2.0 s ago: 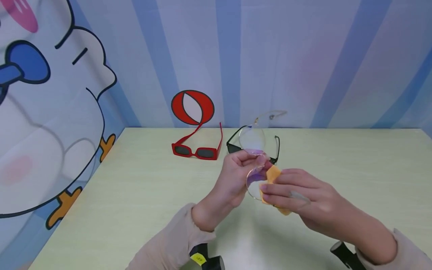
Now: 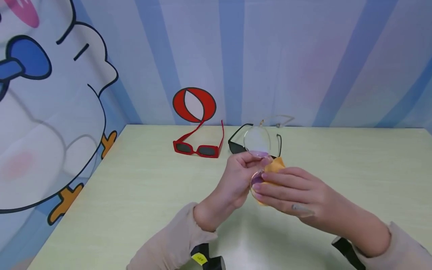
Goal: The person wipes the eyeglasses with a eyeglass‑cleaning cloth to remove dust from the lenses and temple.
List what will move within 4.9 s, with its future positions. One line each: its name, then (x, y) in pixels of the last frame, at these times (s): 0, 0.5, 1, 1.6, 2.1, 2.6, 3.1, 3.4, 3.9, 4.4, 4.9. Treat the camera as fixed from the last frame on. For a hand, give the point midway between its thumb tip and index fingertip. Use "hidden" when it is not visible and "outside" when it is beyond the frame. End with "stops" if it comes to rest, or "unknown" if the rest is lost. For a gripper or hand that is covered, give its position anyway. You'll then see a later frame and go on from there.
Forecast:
round gold wire-frame eyeglasses: (263, 160) (266, 161) (262, 159) (258, 157) (253, 154) (254, 154) (244, 150) (241, 148) (241, 150) (246, 155) (263, 164)
orange cleaning cloth: (271, 180) (276, 176) (274, 186) (272, 185) (285, 200) (279, 196) (289, 190) (293, 190) (304, 190) (326, 174) (287, 134)
left hand: (265, 157) (266, 158) (264, 155) (262, 153) (257, 149) (257, 149) (246, 145) (244, 144) (244, 146) (249, 150) (267, 163)
right hand: (260, 194) (267, 183) (269, 199) (266, 191) (283, 186) (272, 188) (280, 183) (285, 183) (299, 183) (315, 166) (283, 133)

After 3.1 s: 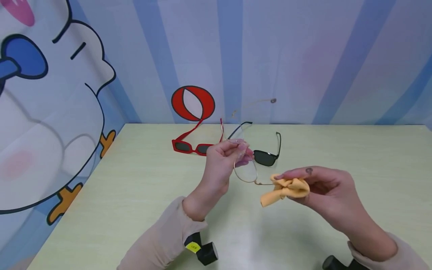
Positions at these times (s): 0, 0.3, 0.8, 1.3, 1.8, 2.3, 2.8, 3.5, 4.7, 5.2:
round gold wire-frame eyeglasses: (242, 149) (240, 147) (240, 149) (245, 154) (262, 163) (272, 178) (271, 179) (270, 181) (298, 158) (326, 179)
orange cleaning cloth: (288, 189) (292, 189) (303, 189) (325, 172) (286, 133) (285, 141) (296, 137) (307, 139) hidden (421, 114)
left hand: (245, 144) (243, 143) (243, 145) (248, 149) (266, 162) (275, 177) (275, 178) (273, 178) (285, 153) (308, 174)
right hand: (279, 182) (284, 182) (298, 182) (314, 165) (282, 132) (278, 135) (290, 131) (298, 134) unknown

